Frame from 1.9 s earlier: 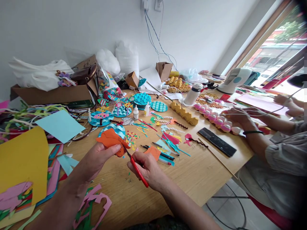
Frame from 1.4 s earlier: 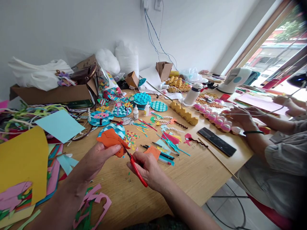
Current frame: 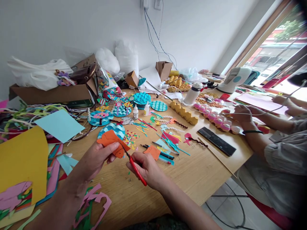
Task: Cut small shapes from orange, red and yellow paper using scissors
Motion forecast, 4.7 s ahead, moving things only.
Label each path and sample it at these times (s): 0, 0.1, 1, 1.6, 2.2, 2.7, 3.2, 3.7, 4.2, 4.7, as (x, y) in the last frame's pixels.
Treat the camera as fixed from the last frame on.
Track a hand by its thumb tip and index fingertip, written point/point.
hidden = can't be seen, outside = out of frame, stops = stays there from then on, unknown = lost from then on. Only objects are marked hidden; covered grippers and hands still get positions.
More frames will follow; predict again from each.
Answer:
orange paper fish cutout: (114, 142) (114, 142) (122, 144) (124, 143) (123, 143) (121, 143) (120, 143) (119, 144) stops
red-handled scissors: (134, 164) (134, 164) (139, 164) (140, 163) (141, 164) (139, 164) (138, 164) (137, 165) stops
left hand: (121, 143)/(115, 150) (123, 143)/(116, 150) (129, 143)/(124, 150) (130, 143)/(127, 149) (130, 144)/(125, 151) (128, 143)/(124, 150) (127, 144)/(122, 151) (126, 145)/(121, 152) (128, 146)/(121, 153) (127, 147)/(121, 156)
right hand: (123, 164)/(136, 170) (123, 164)/(135, 170) (128, 157)/(131, 167) (129, 156)/(130, 167) (128, 160)/(136, 169) (126, 161)/(136, 170) (125, 162)/(137, 170) (125, 162)/(136, 170) stops

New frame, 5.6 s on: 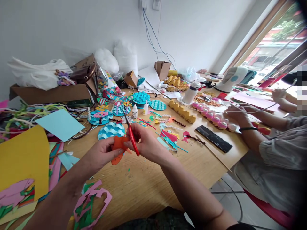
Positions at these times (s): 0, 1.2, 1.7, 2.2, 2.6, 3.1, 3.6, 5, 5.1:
orange paper fish cutout: (119, 146) (111, 128) (117, 127) (122, 127) (123, 128) (123, 128) (123, 129) (124, 132) (124, 132)
red-handled scissors: (131, 135) (129, 158) (130, 156) (133, 153) (134, 154) (134, 154) (135, 155) (137, 158) (137, 158)
left hand: (128, 150)/(126, 149) (113, 131)/(113, 133) (120, 130)/(121, 126) (124, 131)/(124, 127) (125, 132)/(125, 126) (126, 132)/(125, 127) (125, 133)/(126, 130) (121, 133)/(122, 134) (122, 133)/(122, 136)
right hand: (124, 143)/(129, 138) (116, 155)/(125, 166) (121, 153)/(126, 161) (123, 149)/(129, 157) (124, 148)/(129, 157) (124, 148)/(130, 158) (125, 151)/(132, 160) (125, 157)/(136, 164) (125, 156)/(137, 164)

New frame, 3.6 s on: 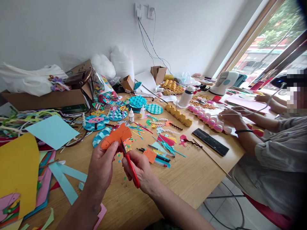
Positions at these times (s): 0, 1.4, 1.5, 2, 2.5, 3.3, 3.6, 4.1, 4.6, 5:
orange paper fish cutout: (117, 136) (119, 139) (119, 139) (120, 141) (121, 141) (122, 142) (122, 142) (123, 143) (121, 144) (121, 136)
red-handled scissors: (130, 164) (132, 167) (132, 167) (132, 167) (133, 168) (134, 169) (134, 169) (134, 169) (134, 167) (135, 162)
left hand: (119, 140)/(121, 137) (115, 140)/(117, 142) (116, 141)/(117, 143) (117, 142)/(118, 142) (118, 142)/(120, 143) (119, 143)/(122, 144) (120, 144)/(121, 145) (121, 144)/(121, 144) (118, 142)/(117, 141) (119, 140)/(114, 140)
right hand: (119, 160)/(127, 169) (120, 166)/(131, 173) (120, 165)/(132, 173) (121, 165)/(133, 174) (123, 163)/(135, 173) (123, 165)/(135, 174) (123, 167)/(135, 173) (123, 168)/(136, 173) (127, 165)/(138, 170) (126, 161)/(135, 169)

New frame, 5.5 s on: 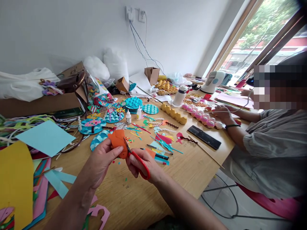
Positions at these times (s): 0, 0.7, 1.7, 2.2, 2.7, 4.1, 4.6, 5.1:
orange paper fish cutout: (119, 142) (120, 144) (121, 145) (121, 146) (121, 147) (122, 148) stops
red-handled scissors: (136, 158) (138, 159) (138, 161) (138, 162) (139, 162) (139, 164) stops
left hand: (126, 145)/(124, 138) (123, 144)/(122, 143) (126, 145)/(125, 141) (126, 146)/(125, 143) (127, 146)/(127, 141) (127, 146)/(127, 141) (128, 148)/(128, 145) (127, 148)/(127, 145)
right hand: (129, 156)/(130, 165) (130, 157)/(131, 167) (126, 159)/(133, 167) (128, 160)/(134, 168) (128, 161)/(135, 168) (127, 162)/(137, 168) stops

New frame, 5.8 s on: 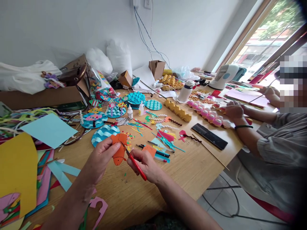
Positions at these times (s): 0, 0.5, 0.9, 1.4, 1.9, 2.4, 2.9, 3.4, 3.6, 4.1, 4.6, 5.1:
orange paper fish cutout: (119, 148) (118, 149) (117, 150) (117, 151) (117, 151) (117, 152) (117, 152) (119, 151) (125, 150) (127, 148) stops
right hand: (123, 160)/(134, 167) (123, 162)/(134, 167) (121, 162)/(134, 167) (123, 163)/(135, 167) (122, 163)/(135, 166) (123, 163)/(135, 166) (123, 163)/(134, 166) (121, 160)/(131, 166) (123, 158)/(129, 165) (122, 162)/(128, 166) (122, 159)/(130, 166) (123, 160)/(131, 166)

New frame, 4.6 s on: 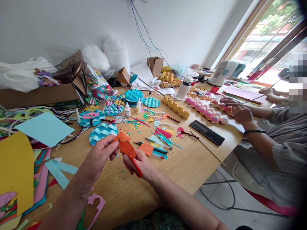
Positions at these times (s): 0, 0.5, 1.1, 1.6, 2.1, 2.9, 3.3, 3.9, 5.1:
orange paper fish cutout: (125, 146) (125, 146) (125, 146) (126, 146) (127, 149) (124, 153) (120, 157) (114, 161) hidden
red-handled scissors: (135, 162) (133, 163) (134, 163) (133, 163) (134, 165) (133, 166) (132, 164) (128, 163) (124, 170)
left hand: (122, 142)/(119, 148) (122, 141)/(119, 148) (122, 141)/(118, 149) (121, 141)/(119, 148) (122, 141)/(119, 149) (121, 142)/(119, 151) (118, 144)/(114, 152) (116, 147)/(111, 156) unknown
right hand: (118, 157)/(127, 163) (120, 157)/(128, 163) (120, 157)/(126, 163) (120, 157)/(129, 164) (120, 157)/(121, 163) (120, 157)/(125, 164) (119, 157)/(128, 166) (116, 162)/(128, 168) (113, 174)/(127, 174)

